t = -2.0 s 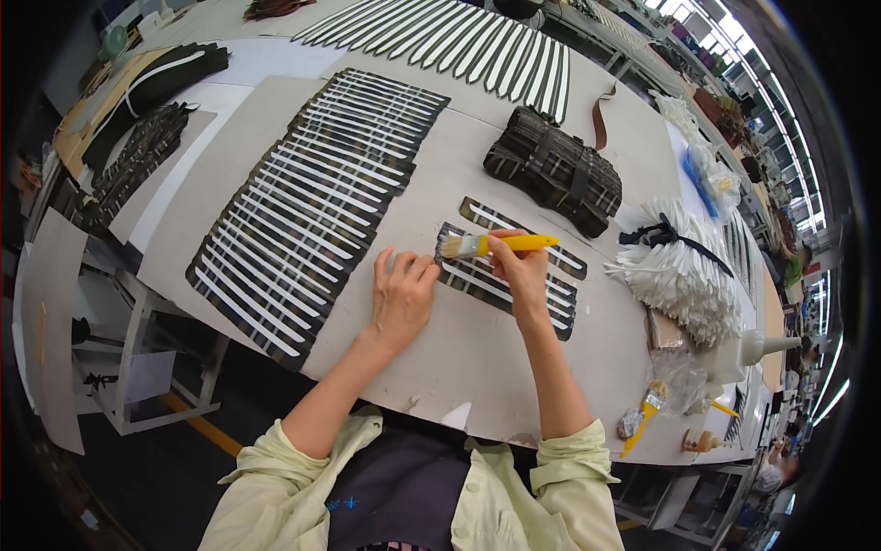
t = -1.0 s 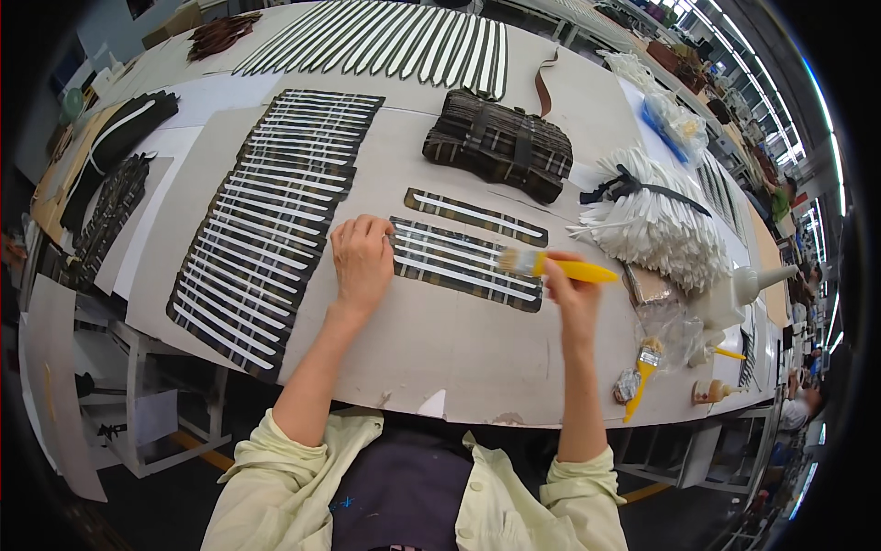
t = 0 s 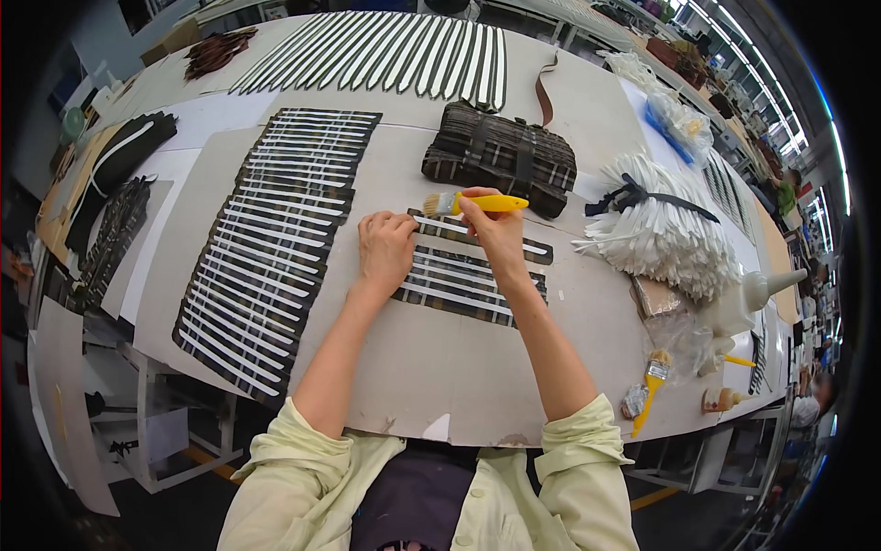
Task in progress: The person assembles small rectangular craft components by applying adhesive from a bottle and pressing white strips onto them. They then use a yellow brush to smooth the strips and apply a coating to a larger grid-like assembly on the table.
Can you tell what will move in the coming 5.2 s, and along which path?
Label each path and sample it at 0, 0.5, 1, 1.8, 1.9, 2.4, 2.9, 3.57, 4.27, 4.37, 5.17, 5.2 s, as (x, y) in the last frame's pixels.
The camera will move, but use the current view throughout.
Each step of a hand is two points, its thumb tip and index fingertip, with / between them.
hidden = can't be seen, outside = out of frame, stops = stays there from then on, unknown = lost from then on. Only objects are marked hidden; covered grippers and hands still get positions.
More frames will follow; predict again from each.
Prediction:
yellow-handled brush: (475, 204) (441, 201) (464, 211) (599, 260) (576, 240) (585, 243) (453, 199) (617, 269) (675, 410) (705, 429) (720, 340) (721, 347)
left hand: (407, 236)/(411, 226) (409, 238)/(413, 227) (407, 238)/(412, 227) (405, 238)/(411, 227) (403, 238)/(409, 226) (400, 238)/(409, 226) (403, 243)/(411, 228) (404, 240)/(412, 226) (358, 336)/(340, 356) (322, 356)/(309, 374) (230, 425)/(226, 411) (227, 427)/(223, 414)
right hand: (459, 200)/(459, 197) (434, 200)/(436, 195) (461, 208)/(462, 206) (588, 251)/(586, 248) (563, 234)/(561, 231) (574, 238)/(572, 234) (441, 196)/(442, 193) (608, 265)/(608, 260) (687, 411)/(677, 415) (714, 425)/(706, 424) (721, 340)/(719, 341) (721, 342)/(719, 343)

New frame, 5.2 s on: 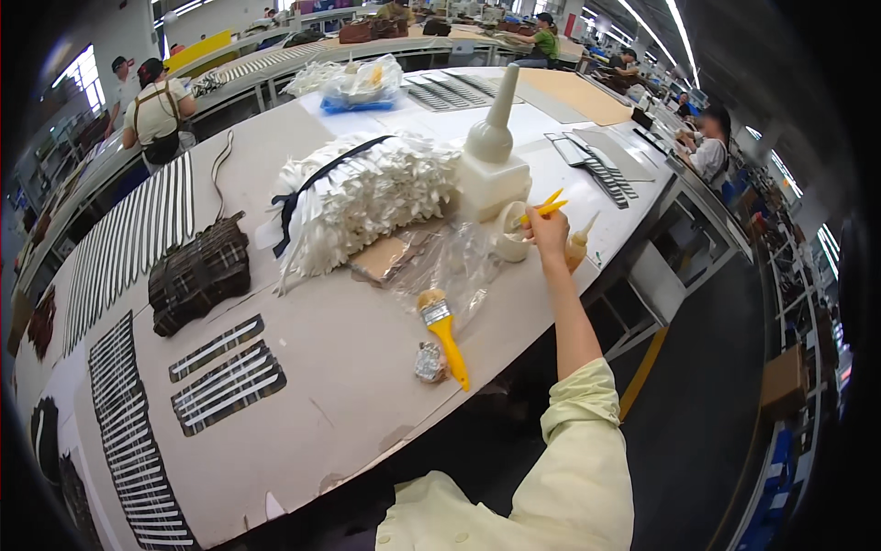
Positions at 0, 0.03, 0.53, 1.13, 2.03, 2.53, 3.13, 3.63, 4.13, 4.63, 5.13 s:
yellow-handled brush: (537, 214) (543, 218) (558, 243) (563, 245) (630, 227) (248, 305) (128, 356) (107, 318) (147, 295) (144, 287) (135, 294)
left hand: outside outside outside outside outside outside (89, 434)/(90, 429) (107, 357)/(104, 342) (109, 362)/(105, 345) stops
right hand: (536, 212)/(538, 214) (537, 215)/(538, 216) (555, 234)/(556, 234) (548, 233)/(542, 236) (621, 215)/(616, 222) (245, 306)/(256, 293) (122, 347)/(130, 347) (103, 315)/(109, 315) (143, 291)/(149, 291) (142, 286)/(145, 288) (132, 299)/(137, 299)

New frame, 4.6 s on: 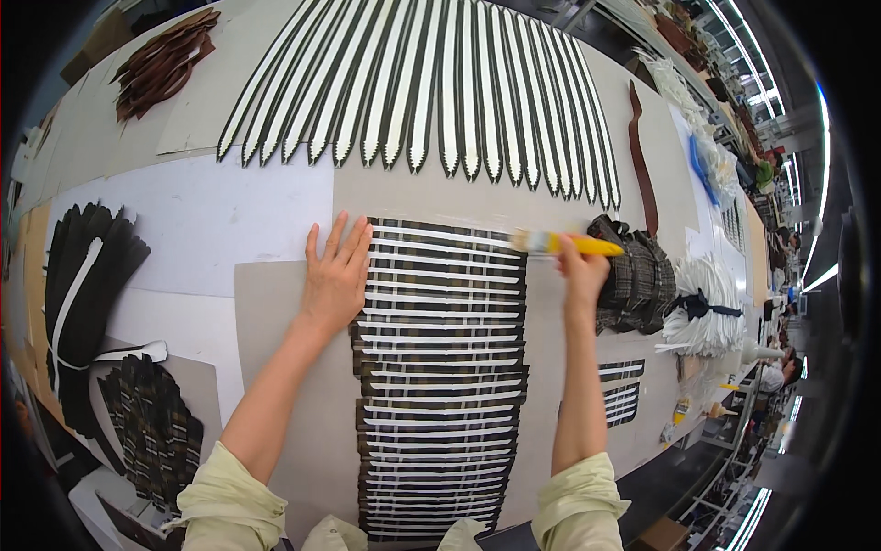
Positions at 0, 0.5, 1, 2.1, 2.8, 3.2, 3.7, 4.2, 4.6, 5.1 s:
yellow-handled brush: (566, 244) (586, 275) (465, 292) (547, 279) (477, 219) (459, 224) (449, 231) (435, 225) (470, 243) (425, 250)
left hand: (362, 261)/(369, 227) (361, 261)/(367, 228) (360, 257)/(368, 225) (363, 261)/(368, 228) (371, 261)/(374, 225) (370, 263)/(373, 226) (368, 264)/(370, 243) (363, 261)/(366, 249) (351, 266)/(357, 251) (349, 288)/(363, 271)
right hand: (560, 236)/(556, 237) (563, 263)/(561, 263) (482, 284)/(482, 280) (525, 265)/(524, 265) (459, 207)/(458, 210) (447, 214)/(448, 215) (440, 225)/(441, 224) (419, 216)/(422, 216) (460, 235)/(462, 231) (419, 244)/(423, 244)

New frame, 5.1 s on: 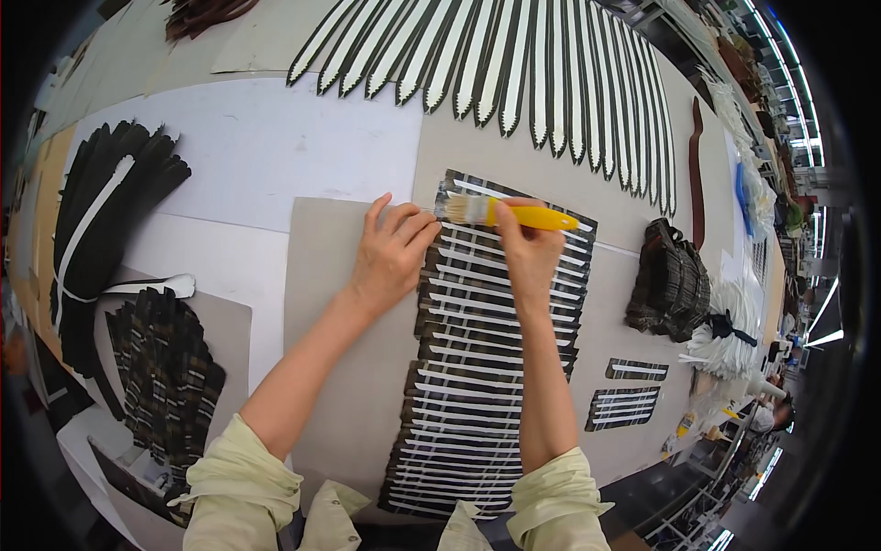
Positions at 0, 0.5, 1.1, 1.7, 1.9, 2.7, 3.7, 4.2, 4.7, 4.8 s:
yellow-handled brush: (509, 214) (532, 240) (556, 271) (520, 289) (609, 308) (472, 247) (487, 272) (605, 337) (627, 344) (560, 330)
left hand: (416, 241)/(436, 225) (419, 262)/(438, 246) (427, 266)/(432, 250) (416, 282)/(425, 257) (419, 283)/(426, 259) (426, 285)/(435, 259) (423, 284)/(426, 279) (409, 283)/(412, 271) (411, 308)/(418, 293) (411, 306)/(419, 292)
right hand: (505, 206)/(507, 207) (509, 229)/(510, 228) (560, 268)/(558, 266) (524, 286)/(526, 283) (588, 295)/(589, 292) (471, 239)/(474, 238) (473, 267)/(477, 264) (605, 332)/(605, 324) (613, 332)/(613, 326) (547, 327)/(551, 319)

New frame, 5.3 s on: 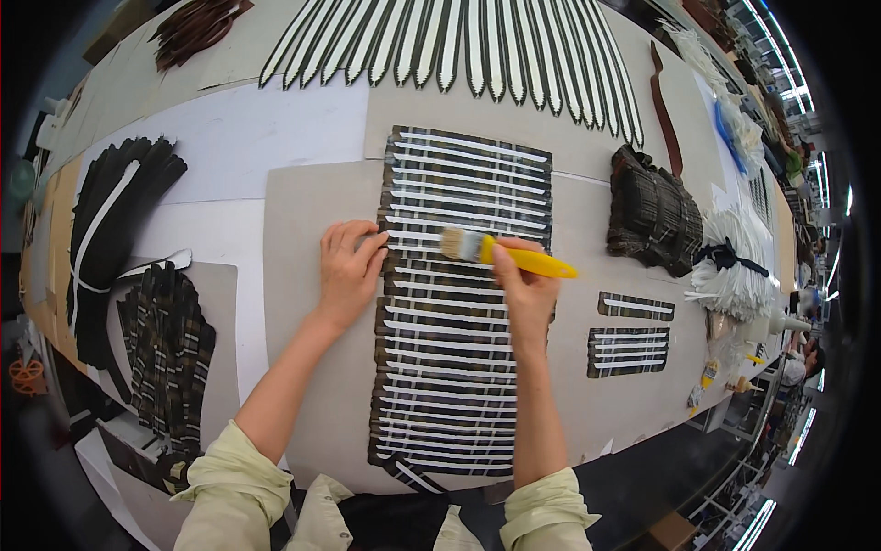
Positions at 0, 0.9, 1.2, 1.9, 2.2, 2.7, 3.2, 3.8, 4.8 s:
yellow-handled brush: (507, 255) (447, 215) (458, 228) (462, 265) (452, 264) (606, 291) (607, 289) (459, 270) (472, 263)
left hand: (379, 252)/(383, 237) (385, 253)/(383, 246) (384, 253)/(381, 247) (382, 271)/(385, 248) (389, 269)/(393, 246) (389, 269)/(391, 248) (388, 270)/(388, 258) (394, 269)/(393, 259) (392, 283)/(393, 271)
right hand: (499, 248)/(500, 243) (423, 209)/(428, 207) (435, 221)/(438, 221) (452, 262)/(455, 253) (433, 261)/(440, 251) (596, 282)/(598, 277) (581, 277)/(583, 272) (452, 266)/(456, 258) (459, 261)/(465, 252)

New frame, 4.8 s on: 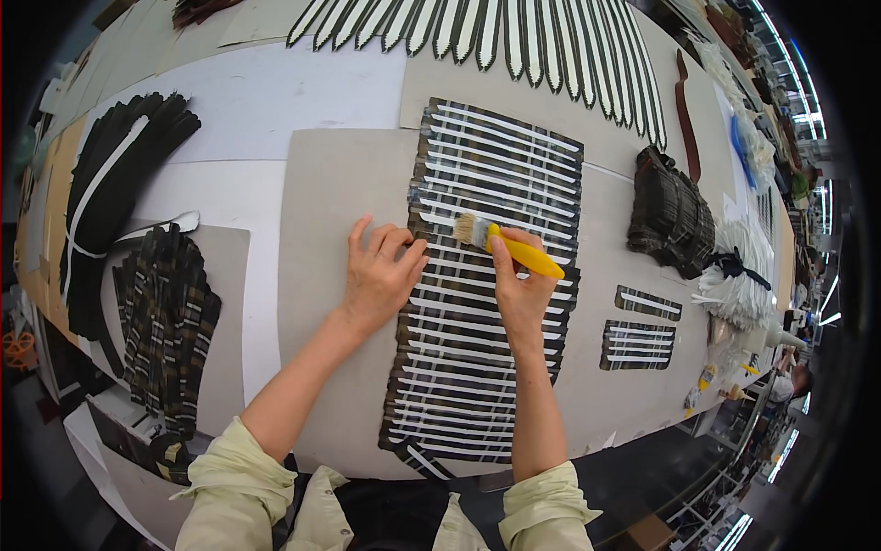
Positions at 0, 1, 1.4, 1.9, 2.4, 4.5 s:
yellow-handled brush: (507, 244) (504, 237) (461, 227) (518, 281) (619, 300) (606, 282)
left hand: (419, 258)/(421, 245) (411, 265)/(421, 248) (414, 267)/(420, 250) (411, 268)/(416, 252) (408, 277)/(417, 262) (402, 276)/(414, 257)
right hand: (493, 241)/(499, 232) (478, 228)/(481, 222) (455, 224)/(459, 220) (502, 275)/(507, 265) (597, 289)/(599, 284) (567, 286)/(587, 268)

